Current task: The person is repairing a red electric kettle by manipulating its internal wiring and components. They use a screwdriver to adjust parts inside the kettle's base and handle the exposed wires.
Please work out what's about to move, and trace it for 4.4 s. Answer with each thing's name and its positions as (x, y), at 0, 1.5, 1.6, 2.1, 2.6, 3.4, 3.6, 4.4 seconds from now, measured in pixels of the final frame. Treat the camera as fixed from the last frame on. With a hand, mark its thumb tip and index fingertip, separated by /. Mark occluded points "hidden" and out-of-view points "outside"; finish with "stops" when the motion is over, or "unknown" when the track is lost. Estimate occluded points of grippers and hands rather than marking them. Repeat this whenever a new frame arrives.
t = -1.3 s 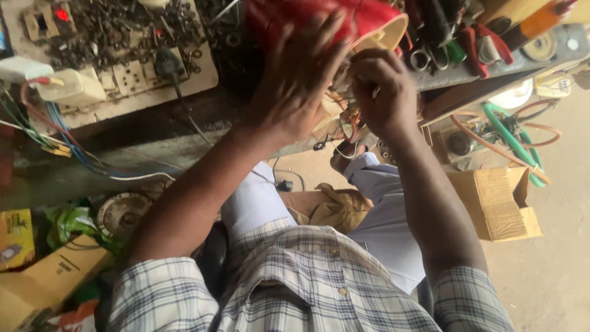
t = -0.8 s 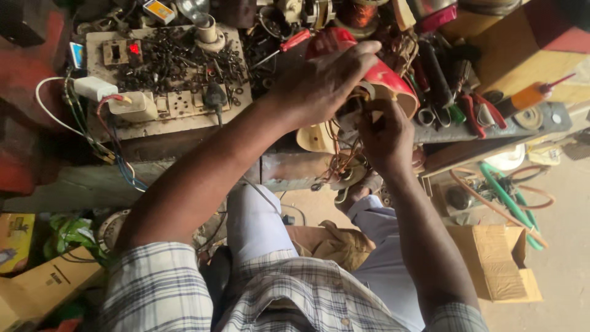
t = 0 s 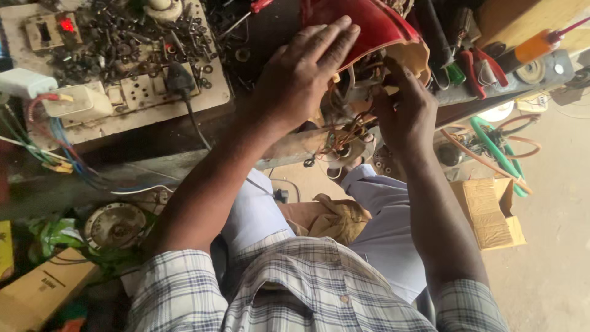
red appliance housing with motor and wires: (367, 30) (368, 31) (369, 28) (368, 29) (366, 37) (350, 52) stops
small metal screw: hidden hidden hidden hidden hidden hidden (369, 140) (327, 180)
left hand: (332, 66)/(355, 26) (361, 79)/(374, 38) (361, 81)/(375, 39) (369, 89)/(372, 39) (347, 100)/(342, 28) (230, 7)/(224, 15) (221, 17)/(213, 18) (326, 190)/(323, 181)
right hand: (380, 90)/(389, 59) (406, 72)/(410, 77) (409, 71)/(414, 79) (408, 71)/(404, 60) (391, 74)/(402, 57) (370, 150)/(379, 136) (366, 149)/(375, 136) (337, 186)/(336, 172)

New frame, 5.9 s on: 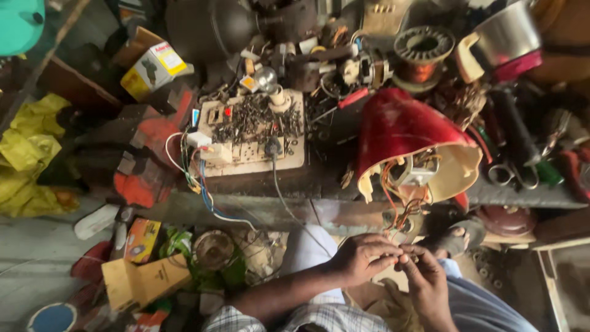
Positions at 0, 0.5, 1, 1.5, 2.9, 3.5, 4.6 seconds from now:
small metal screw: (401, 252) (400, 248) (393, 251) (392, 253) (389, 252) (393, 255) (389, 260)
left hand: (396, 261)/(401, 252) (363, 230)/(369, 213) (371, 242)/(381, 230) (382, 254)/(391, 241) (385, 255)/(396, 246) (381, 262)/(389, 246) (373, 263)/(381, 236)
right hand: (398, 250)/(396, 241) (404, 248)/(403, 242) (396, 250)/(395, 243) (395, 254)/(395, 245) (399, 252)/(398, 245) (396, 255)/(397, 248) (394, 265)/(395, 260)

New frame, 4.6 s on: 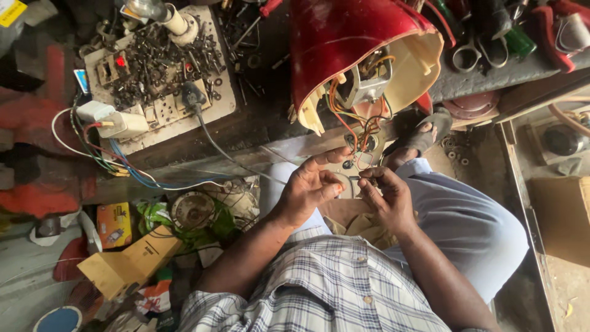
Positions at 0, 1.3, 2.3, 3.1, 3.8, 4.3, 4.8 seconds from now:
red appliance housing with motor and wires: (361, 44) (361, 44) (359, 31) (373, 44) (372, 48) (376, 46) (373, 51)
left hand: (338, 190)/(341, 160) (338, 168)/(329, 146) (315, 108)/(303, 89) (314, 107)/(304, 97) (315, 111)/(305, 96) stops
right hand: (362, 182)/(361, 176) (394, 155)/(392, 148) (423, 26)/(423, 24) (417, 29)/(425, 49) (411, 29)/(418, 15) (417, 24)/(428, 30) (410, 24)/(417, 15)

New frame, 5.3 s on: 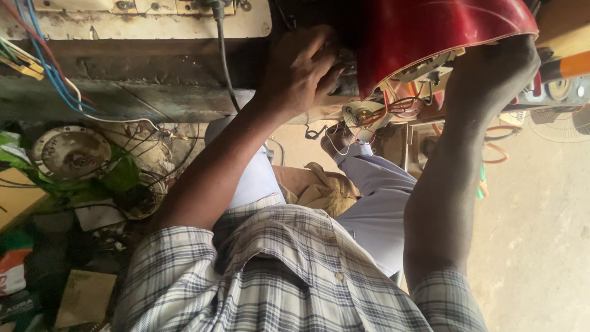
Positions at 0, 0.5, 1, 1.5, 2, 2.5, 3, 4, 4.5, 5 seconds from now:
red appliance housing with motor and wires: (441, 30) (441, 34) (437, 40) (432, 51) (438, 47) (442, 36) (442, 36) (441, 42) (434, 44) (457, 32)
left hand: (337, 72)/(332, 55) (342, 72)/(335, 61) (340, 72)/(338, 61) (340, 76)/(335, 65) (338, 75)/(336, 61) (336, 72)/(332, 58) (332, 65)/(331, 49) (330, 68)/(327, 49) (375, 97)/(372, 33) (445, 68)/(476, 29)
right hand: (492, 36)/(489, 21) (479, 36)/(500, 18) (489, 48)/(495, 20) (469, 59)/(494, 31) (502, 27)/(495, 21) (460, 112)/(463, 114) (456, 78)/(471, 68) (448, 65)/(460, 45) (450, 66)/(461, 45) (446, 72)/(457, 51)

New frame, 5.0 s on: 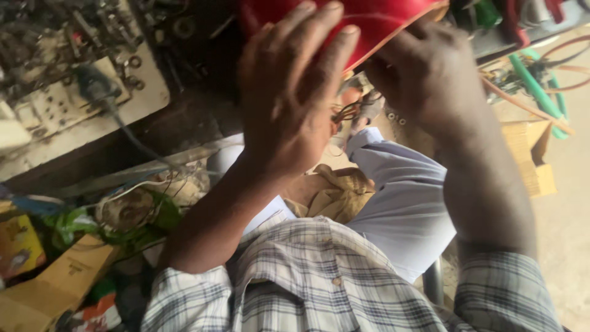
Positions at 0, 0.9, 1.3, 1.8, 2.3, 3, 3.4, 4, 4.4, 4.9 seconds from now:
red appliance housing with motor and wires: (350, 23) outside outside (344, 6) (352, 45) (340, 73) (344, 72) (361, 32) outside outside
left hand: (346, 72)/(350, 24) (326, 61)/(338, 12) (317, 54)/(330, 6) (320, 60)/(331, 12) (325, 80)/(327, 28) (325, 85)/(329, 59) (330, 90)/(327, 56) (323, 69)/(323, 19) (337, 73)/(326, 15) (319, 65)/(324, 8)
right hand: (371, 62)/(367, 39) (377, 55)/(380, 36) (375, 65)/(377, 48) (373, 63)/(359, 40) (381, 76)/(369, 61) (390, 81)/(385, 84) (390, 77)/(387, 83) (374, 62)/(375, 47) (373, 91)/(380, 80) (368, 76)/(376, 48)

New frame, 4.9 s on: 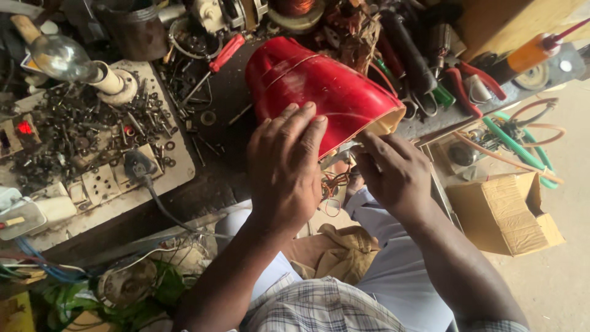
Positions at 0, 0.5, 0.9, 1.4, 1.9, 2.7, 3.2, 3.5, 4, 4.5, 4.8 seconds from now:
red appliance housing with motor and wires: (321, 97) (325, 93) (323, 95) (323, 94) (324, 89) (326, 95) (323, 118) (323, 118) (323, 118) (320, 112) (318, 107)
small metal screw: hidden hidden hidden hidden hidden hidden (391, 193) (374, 216) (363, 219) hidden hidden
left hand: (317, 150)/(319, 114) (312, 143)/(320, 109) (309, 141)/(317, 106) (310, 139)/(319, 104) (314, 143)/(320, 103) (320, 144)/(325, 107) (384, 229)/(380, 205) (372, 229)/(369, 216) (348, 225)/(347, 213) (316, 193)/(265, 136) (315, 192)/(266, 135)
right hand: (357, 152)/(360, 133) (353, 147)/(354, 131) (344, 141)/(346, 123) (343, 142)/(343, 113) (367, 137)/(370, 125) (393, 169)/(405, 153) (412, 202)/(420, 175) (392, 232)/(403, 206) (379, 229)/(382, 221) (382, 126)/(389, 117) (374, 114)/(379, 107)

